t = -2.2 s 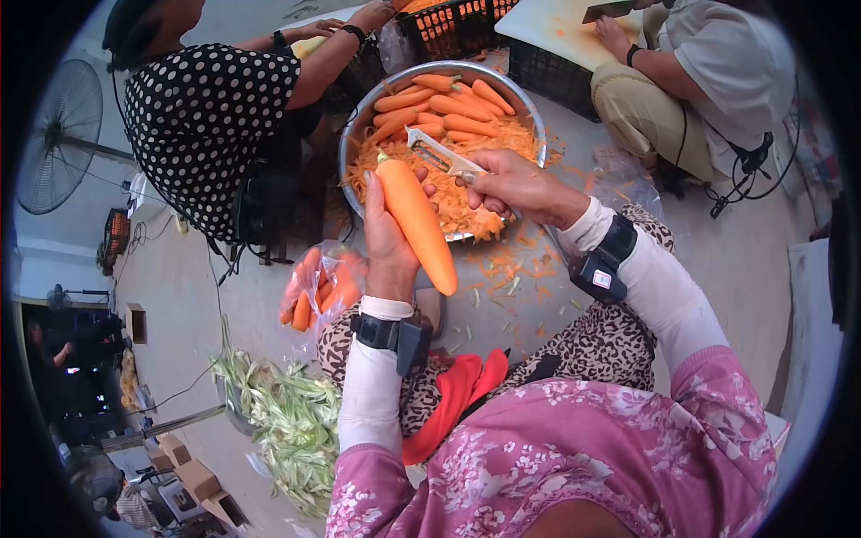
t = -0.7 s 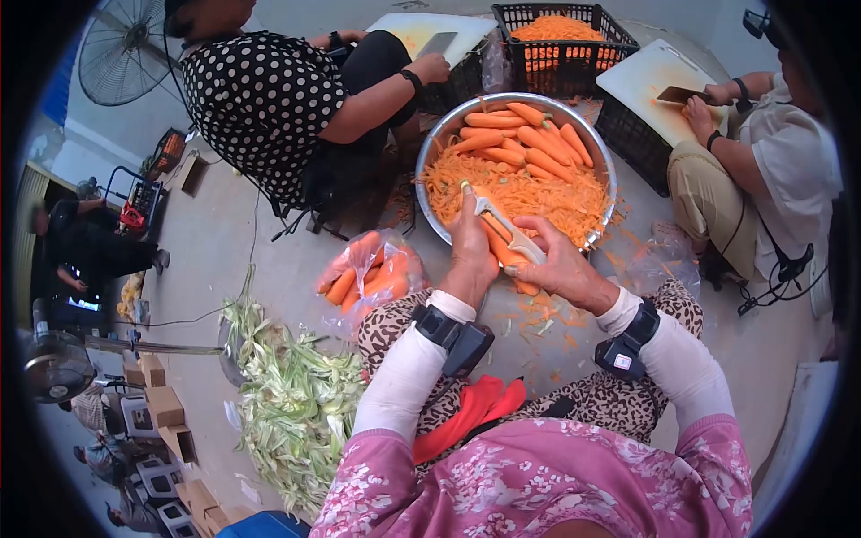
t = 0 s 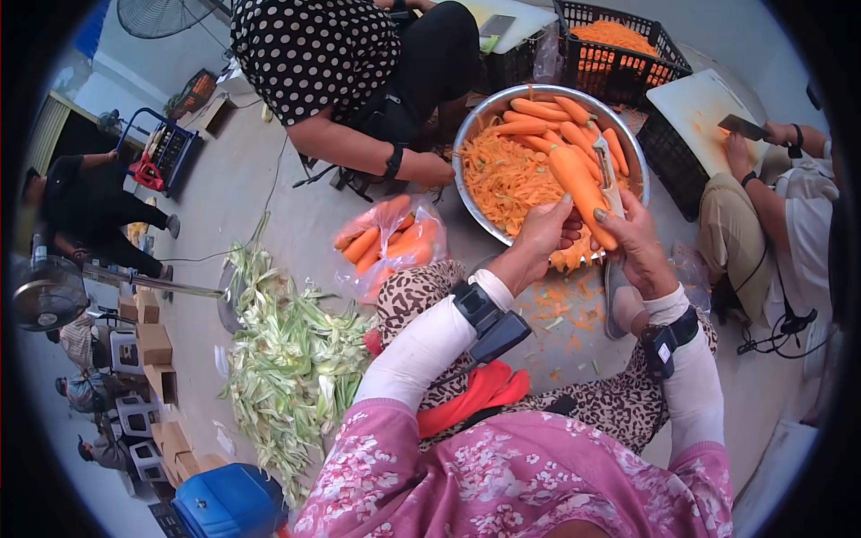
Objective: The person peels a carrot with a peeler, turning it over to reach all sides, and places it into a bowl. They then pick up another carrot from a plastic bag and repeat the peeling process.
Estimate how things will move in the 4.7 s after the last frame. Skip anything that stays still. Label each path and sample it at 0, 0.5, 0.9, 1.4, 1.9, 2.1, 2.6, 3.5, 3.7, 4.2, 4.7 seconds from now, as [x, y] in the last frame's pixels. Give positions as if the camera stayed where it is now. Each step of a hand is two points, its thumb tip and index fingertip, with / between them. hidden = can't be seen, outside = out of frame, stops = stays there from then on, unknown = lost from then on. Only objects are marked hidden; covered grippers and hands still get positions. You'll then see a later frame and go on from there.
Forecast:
white vegetable peeler: [607, 172] [583, 194] [605, 191] [586, 199] [616, 206] [618, 207] [625, 193] [561, 210] [534, 227] [539, 223] [540, 213]
large carrot: [583, 194] [570, 202] [569, 196] [586, 197] [613, 207] [616, 215] [622, 193] [609, 167] stops
left hand: [567, 191]/[581, 214] [562, 181]/[577, 192] [555, 180]/[566, 188] [565, 188]/[581, 206] [619, 236]/[615, 238] [620, 251]/[615, 250] [624, 253]/[623, 263] [609, 318]/[612, 305] [600, 337]/[608, 325] [589, 331]/[601, 326] [466, 213]/[471, 208]
right hand: [599, 212]/[596, 191] [583, 231]/[581, 206] [601, 213]/[601, 213] [583, 231]/[583, 220] [622, 221]/[609, 223] [621, 223]/[606, 223] [618, 185]/[608, 192] [570, 241]/[567, 235] [561, 253]/[557, 241] [567, 243]/[564, 235] [570, 233]/[564, 225]

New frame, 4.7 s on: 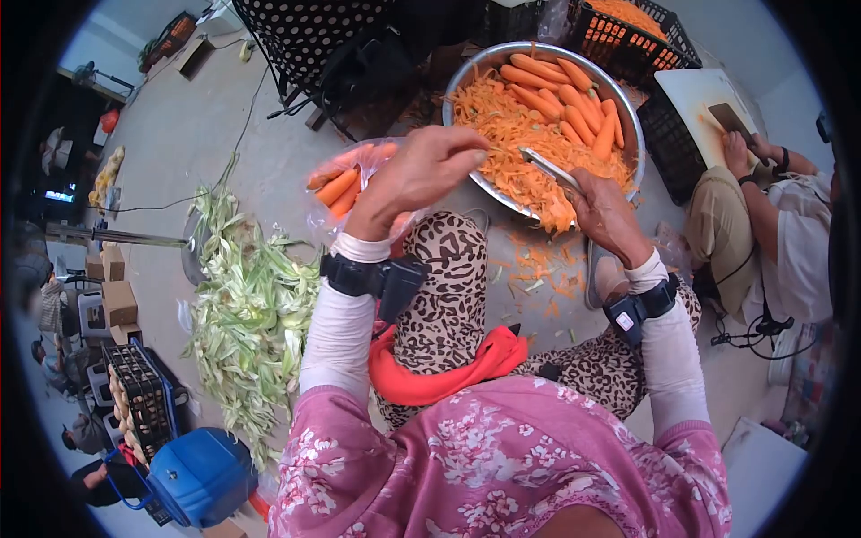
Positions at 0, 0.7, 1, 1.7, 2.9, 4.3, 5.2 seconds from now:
white vegetable peeler: [549, 168] [548, 169] [549, 168] [556, 164] [641, 128] [588, 142] [590, 135]
large carrot: hidden hidden hidden [334, 172] [583, 183] [565, 160] [565, 158]
left hand: [479, 155]/[482, 151] [358, 181]/[350, 171] [355, 194]/[349, 180] [309, 160]/[310, 161] [604, 186]/[592, 182] [553, 121]/[581, 141] [547, 123]/[574, 135]
right hand: [579, 194]/[574, 184] [581, 194]/[577, 188] [581, 197]/[576, 185] [574, 194]/[580, 184] [635, 156]/[631, 151] [608, 169]/[613, 175] [609, 167]/[617, 172]

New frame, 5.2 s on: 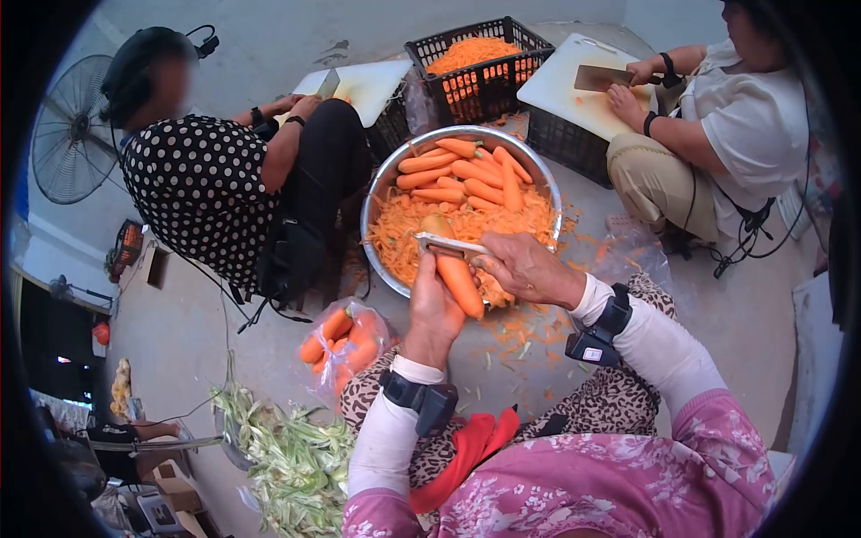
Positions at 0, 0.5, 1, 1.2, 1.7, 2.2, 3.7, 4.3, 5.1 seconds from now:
white vegetable peeler: [451, 246] [450, 260] [453, 266] [466, 233] [466, 237] [450, 281] [481, 211] [461, 252] [494, 213]
left hand: [422, 249]/[451, 241] [408, 248]/[442, 243] [408, 243]/[441, 241] [412, 242]/[446, 239] [416, 241]/[460, 243] [403, 242]/[448, 245] [421, 243]/[459, 247] stops
right hand: [480, 262]/[493, 257] [483, 274]/[493, 265] [485, 281]/[493, 274] [491, 252]/[497, 246] [491, 258]/[495, 249] [487, 293]/[476, 274] [509, 229]/[514, 226] [492, 263]/[502, 258] [513, 226]/[515, 222]

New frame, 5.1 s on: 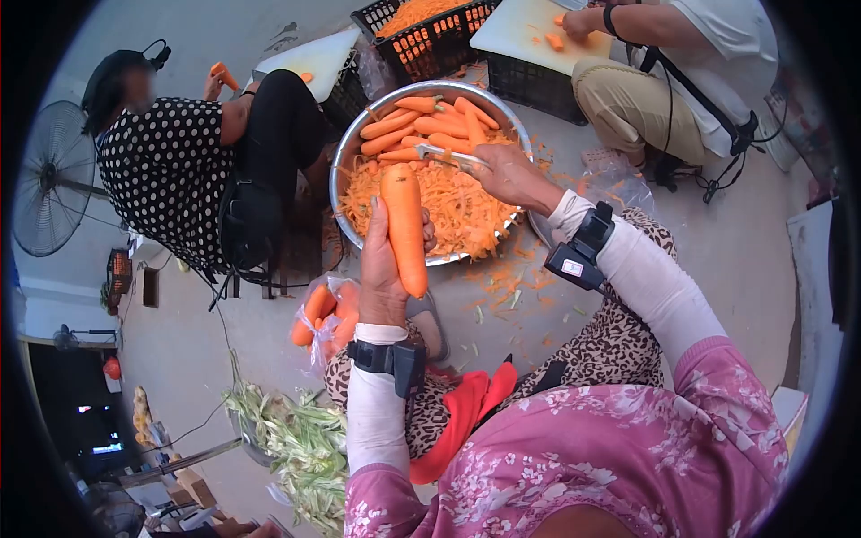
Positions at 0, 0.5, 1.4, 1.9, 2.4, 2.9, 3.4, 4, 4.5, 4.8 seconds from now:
white vegetable peeler: [449, 157] [421, 174] [453, 177] [441, 154] [416, 180] [412, 220] [428, 151] [464, 184] [420, 174] [407, 227]
left hand: [372, 202]/[414, 198] [379, 199]/[421, 200] [364, 200]/[415, 199] [361, 198]/[402, 188] [356, 198]/[398, 191] [359, 199]/[397, 194] [361, 200]/[403, 194] [361, 201]/[403, 197] [352, 204]/[391, 198] [357, 200]/[398, 195]
right hand: [471, 167]/[475, 163] [453, 188]/[463, 184] [471, 188]/[478, 187] [468, 167]/[468, 163] [450, 188]/[451, 186] [446, 222]/[454, 214] [455, 163]/[461, 162] [488, 185]/[495, 181] [447, 189]/[450, 184] [441, 237]/[446, 226]

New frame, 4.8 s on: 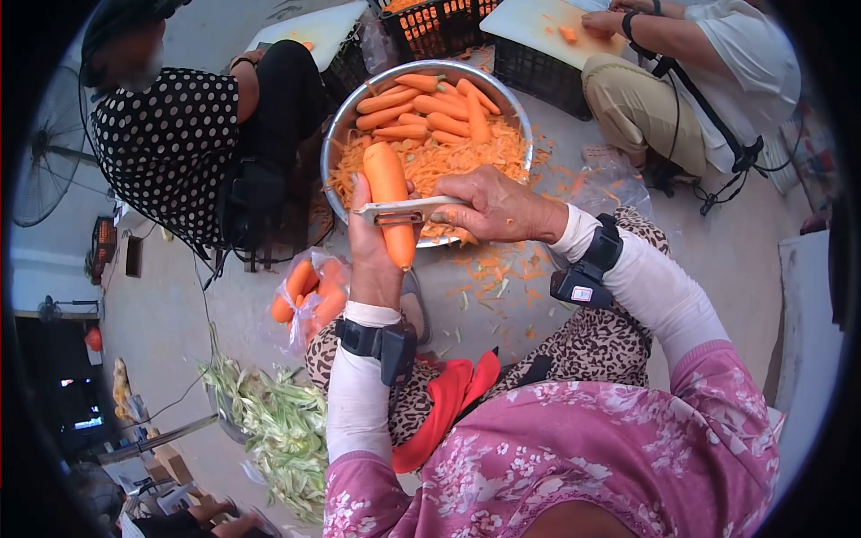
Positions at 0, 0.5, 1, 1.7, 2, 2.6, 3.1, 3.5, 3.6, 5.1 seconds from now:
white vegetable peeler: [404, 207] [439, 129] [435, 119] [438, 136] [407, 196] [436, 147] [416, 161] [452, 144] [454, 137] [446, 138]
large carrot: [390, 204] [403, 209] [403, 206] [399, 205] [389, 206] [414, 215] [406, 214] [424, 219] [422, 218] [411, 215]
left hand: [351, 174]/[395, 173] [368, 171]/[416, 173] [366, 171]/[411, 171] [367, 176]/[408, 175] [350, 174]/[397, 170] [381, 172]/[429, 180] [368, 172]/[411, 169] [390, 175]/[438, 181] [390, 172]/[442, 180] [377, 175]/[423, 173]
right hand: [439, 221]/[444, 210] [463, 144]/[474, 143] [468, 142]/[473, 135] [465, 152]/[467, 142] [446, 206]/[451, 197] [457, 156]/[472, 151] [451, 172]/[459, 163] [473, 154]/[482, 147] stops

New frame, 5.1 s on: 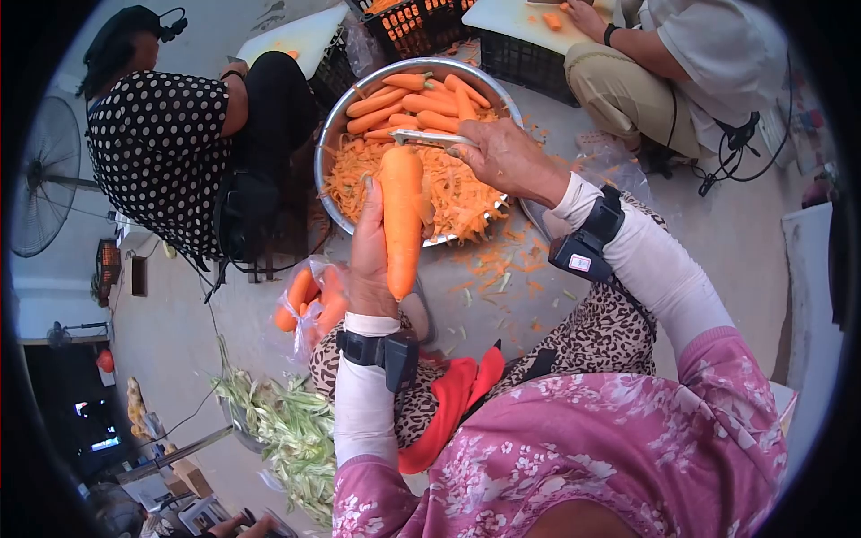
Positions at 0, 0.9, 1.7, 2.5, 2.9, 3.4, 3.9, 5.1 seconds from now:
white vegetable peeler: [430, 139] [417, 147] [417, 151] [439, 132] [397, 206] [434, 147] [408, 162] [395, 222]
left hand: [363, 182]/[410, 176] [366, 180]/[409, 176] [370, 181]/[412, 177] [368, 177]/[417, 171] [345, 181]/[394, 171] [367, 180]/[417, 172] [364, 181]/[409, 174] [346, 180]/[407, 176]
right hand: [458, 150]/[469, 143] [445, 158]/[462, 154] [445, 164]/[456, 156] [466, 152]/[474, 146] [438, 210]/[440, 200] [457, 158]/[473, 155] [442, 179]/[455, 173] [440, 225]/[428, 208]

